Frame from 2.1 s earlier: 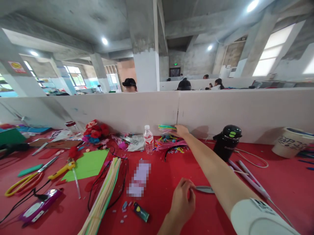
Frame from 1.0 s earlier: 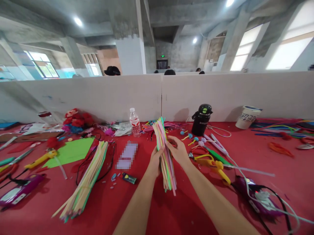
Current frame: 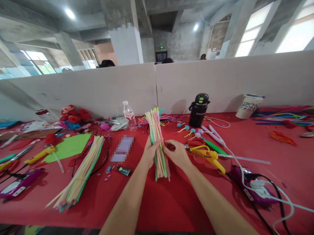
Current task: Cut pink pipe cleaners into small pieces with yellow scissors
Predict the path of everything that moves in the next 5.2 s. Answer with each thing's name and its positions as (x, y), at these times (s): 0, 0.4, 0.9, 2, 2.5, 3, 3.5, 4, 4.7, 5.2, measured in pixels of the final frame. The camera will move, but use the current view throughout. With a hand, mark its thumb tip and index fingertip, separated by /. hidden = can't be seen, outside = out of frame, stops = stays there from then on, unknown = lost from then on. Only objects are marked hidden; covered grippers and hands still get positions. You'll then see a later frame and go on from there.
bundle of pastel pipe cleaners: (159, 144) (157, 145) (154, 146) (155, 143) (158, 143) (144, 139) (136, 139) (145, 140) (165, 145) (167, 144)
pink pipe cleaners: hidden (165, 144) (164, 148) (159, 148) (162, 147) (178, 137) (169, 144) (159, 159) (156, 159) (155, 158)
left hand: (160, 140)/(158, 134) (156, 139)/(155, 136) (150, 136)/(152, 137) (154, 139)/(150, 130) (159, 141)/(152, 129) (147, 137)/(140, 127) (135, 135)/(135, 129) (141, 136)/(141, 129) (155, 139)/(157, 134) (156, 139)/(158, 135)
right hand: (165, 147)/(163, 145) (166, 147)/(165, 143) (165, 148)/(166, 152) (162, 150)/(159, 149) (162, 149)/(160, 149) (176, 139)/(175, 141) (170, 146)/(170, 147) (161, 154)/(159, 155) (168, 144)/(166, 142) (171, 141)/(169, 140)

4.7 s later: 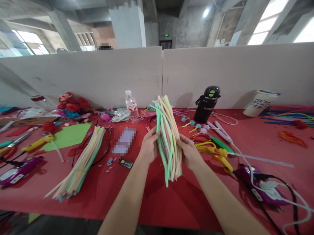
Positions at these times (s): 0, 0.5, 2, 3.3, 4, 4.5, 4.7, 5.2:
bundle of pastel pipe cleaners: (168, 139) (170, 138) (138, 136) (162, 105) stops
pink pipe cleaners: (160, 152) (158, 152) (158, 152) (158, 152) (159, 149) (156, 149) (146, 166) (141, 174)
light green pipe cleaner: hidden hidden (179, 134) (163, 147) (177, 147) (177, 136) (177, 131) (163, 126)
left hand: (161, 132)/(163, 127) (163, 132)/(164, 128) (138, 127)/(142, 127) (148, 131)/(147, 128) (160, 148)/(157, 142) (157, 148)/(155, 144) (149, 167)/(146, 160) (139, 191)/(137, 177)
right hand: (176, 138)/(172, 136) (178, 135)/(176, 134) (181, 137)/(181, 139) (162, 131)/(161, 130) (176, 146)/(178, 148) (180, 139)/(181, 143) (180, 139)/(181, 142) (161, 153)/(155, 151)

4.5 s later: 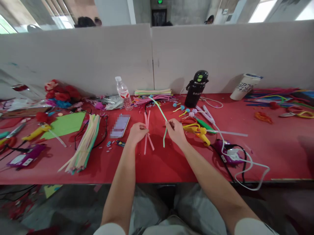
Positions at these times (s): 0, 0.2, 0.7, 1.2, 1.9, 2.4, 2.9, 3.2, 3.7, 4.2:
pink pipe cleaners: (147, 132) (138, 144) (133, 149) (157, 145) (157, 148) (157, 148) (155, 149) (153, 154) (149, 148) (147, 150)
light green pipe cleaner: (165, 119) (166, 116) (154, 113) stops
left hand: (148, 131)/(146, 127) (140, 145)/(138, 140) (132, 161)/(130, 152) (155, 122)/(156, 122) (160, 127)/(160, 125) (161, 126)/(160, 123) (160, 127)/(160, 124) (162, 130)/(162, 129) (161, 126)/(161, 131) (160, 127)/(160, 129)
right hand: (167, 122)/(168, 125) (167, 122)/(168, 125) (149, 133)/(145, 132) (155, 128)/(158, 135) (155, 133)/(159, 139) (154, 134)/(160, 141) (158, 130)/(158, 132) (161, 125)/(160, 127) (171, 132)/(171, 131) (203, 142)/(208, 143)

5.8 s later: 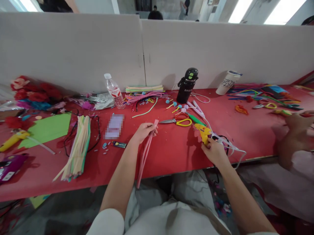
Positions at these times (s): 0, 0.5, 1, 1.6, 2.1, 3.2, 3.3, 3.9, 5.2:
pink pipe cleaners: (146, 149) (145, 150) (142, 147) (135, 141) (136, 141) (135, 144) (135, 144) (137, 148) (138, 146)
yellow-handled scissors: (176, 121) (176, 121) (175, 121) (161, 125) (162, 128) (162, 131) (162, 131) (165, 135) (164, 134)
left hand: (157, 126)/(157, 129) (157, 126)/(157, 129) (151, 122)/(152, 125) (140, 118)/(141, 121) (143, 118)/(145, 122) (146, 121)/(146, 124) (146, 121)/(146, 124) (152, 126)/(150, 128) (150, 128)/(148, 129)
right hand: (202, 144)/(204, 143) (183, 130)/(179, 125) (179, 124)/(178, 120) (160, 128)/(166, 127) (160, 132)/(168, 132) (160, 134)/(171, 134) (159, 134)/(171, 134) (161, 138)/(171, 142) (163, 137)/(169, 143)

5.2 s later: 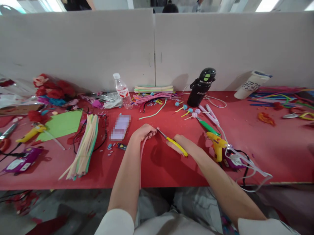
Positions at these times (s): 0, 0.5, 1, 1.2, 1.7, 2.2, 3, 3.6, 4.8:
pink pipe cleaners: (142, 150) (142, 150) (142, 150) (142, 150) (142, 150) (148, 154) (148, 154) (142, 149) (140, 152)
yellow-handled scissors: (171, 140) (171, 140) (170, 140) (171, 141) (169, 126) (178, 123) (178, 123) (171, 141) (167, 141)
left hand: (156, 132)/(155, 133) (157, 132)/(156, 133) (157, 132)/(156, 133) (157, 132)/(155, 133) (155, 125)/(155, 129) (166, 132)/(165, 137) (166, 132)/(164, 137) (152, 123)/(152, 127) (155, 132)/(151, 134)
right hand: (169, 143)/(176, 151) (169, 143)/(176, 149) (169, 143)/(176, 149) (169, 144)/(176, 148) (162, 132)/(168, 134) (166, 129)/(169, 130) (168, 129)/(172, 130) (167, 147)/(176, 148) (161, 142)/(171, 151)

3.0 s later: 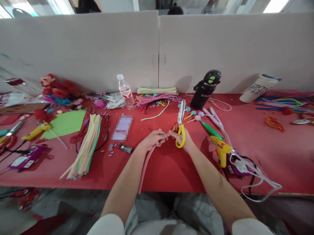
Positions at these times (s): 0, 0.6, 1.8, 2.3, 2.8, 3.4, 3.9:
pink pipe cleaners: (149, 156) (143, 151) (141, 154) (141, 153) (141, 152) (140, 154) (145, 155)
yellow-handled scissors: (180, 125) (173, 144) (169, 143) (169, 143) (169, 143) (171, 140) (175, 128)
left hand: (168, 135)/(166, 139) (154, 125)/(154, 129) (157, 134)/(153, 136) (156, 134)/(153, 135) (157, 135)/(154, 136) (158, 132)/(156, 136) (168, 136)/(166, 142)
right hand: (170, 131)/(174, 132) (169, 150)/(178, 151) (163, 145)/(173, 155) (162, 146)/(172, 154) (163, 146)/(173, 154) (164, 142)/(174, 151) (165, 134)/(169, 136)

